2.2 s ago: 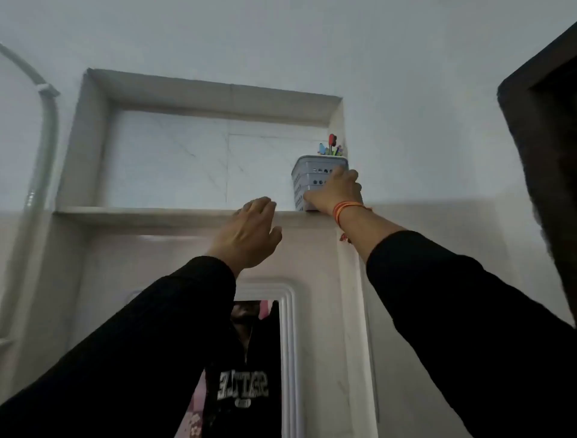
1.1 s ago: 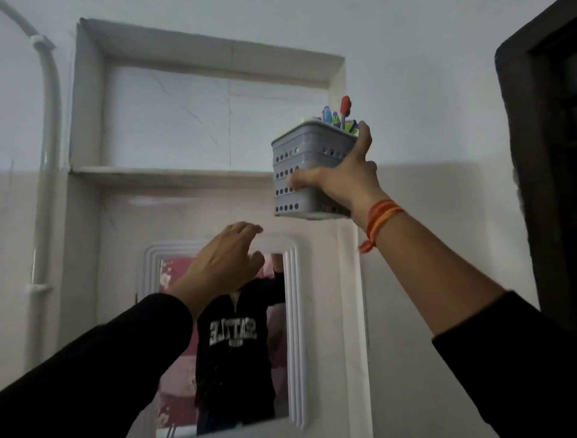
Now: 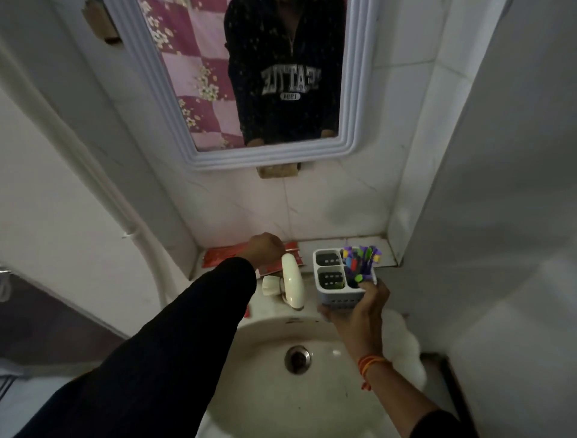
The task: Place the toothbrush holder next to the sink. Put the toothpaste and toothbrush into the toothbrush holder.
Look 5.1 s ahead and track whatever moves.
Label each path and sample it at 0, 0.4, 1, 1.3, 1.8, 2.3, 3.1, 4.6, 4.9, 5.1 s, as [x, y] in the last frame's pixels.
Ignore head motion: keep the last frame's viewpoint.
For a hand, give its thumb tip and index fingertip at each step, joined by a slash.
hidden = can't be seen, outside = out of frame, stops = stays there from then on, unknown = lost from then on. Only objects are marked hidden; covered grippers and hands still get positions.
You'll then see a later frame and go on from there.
red toothpaste tube with white cap: [290, 259] [291, 255] [295, 239] [342, 220] [352, 263] [355, 265] [356, 264] [354, 264] [355, 266] [358, 267]
small red toothpaste tube: [288, 247] [288, 247] [288, 247] [288, 247] [288, 247] [293, 248] [350, 252] [329, 264] stops
long flattened red toothpaste tube: [225, 252] [225, 252] [225, 252] [225, 252] [225, 252] [225, 252] [225, 252] hidden [248, 248] [246, 249]
left hand: [285, 251]/[283, 254] [281, 268]/[279, 261] [301, 255]/[293, 229] [353, 225]/[337, 212] [305, 229]/[303, 231] [284, 249]/[283, 246] [357, 241]/[350, 242] [308, 239]/[304, 241] [255, 254]/[241, 251] [250, 257]/[240, 252]
right hand: [320, 311]/[358, 281] [334, 310]/[366, 274] [343, 312]/[356, 278] [339, 310]/[351, 280] [340, 312]/[351, 278] [339, 309]/[351, 278] [342, 309]/[352, 277] [340, 311]/[352, 274] [343, 312]/[352, 291] [349, 313]/[351, 290]

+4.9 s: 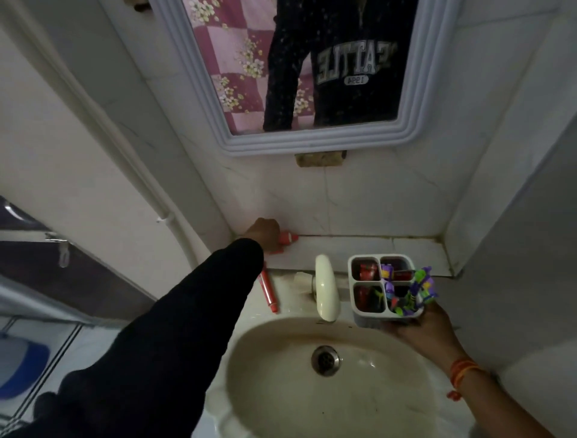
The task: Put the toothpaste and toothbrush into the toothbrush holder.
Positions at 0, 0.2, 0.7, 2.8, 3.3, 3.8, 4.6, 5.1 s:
long flattened red toothpaste tube: [281, 238] [280, 239] [287, 239] [366, 256] [366, 257] [371, 257] [363, 257] [363, 256]
red toothpaste tube: [266, 249] [266, 249] [266, 249] hidden [291, 243] [364, 298] [367, 298] [368, 299]
slim red tube: [268, 288] [268, 288] [268, 288] [268, 288] [268, 288] [269, 298] [271, 310] [310, 225]

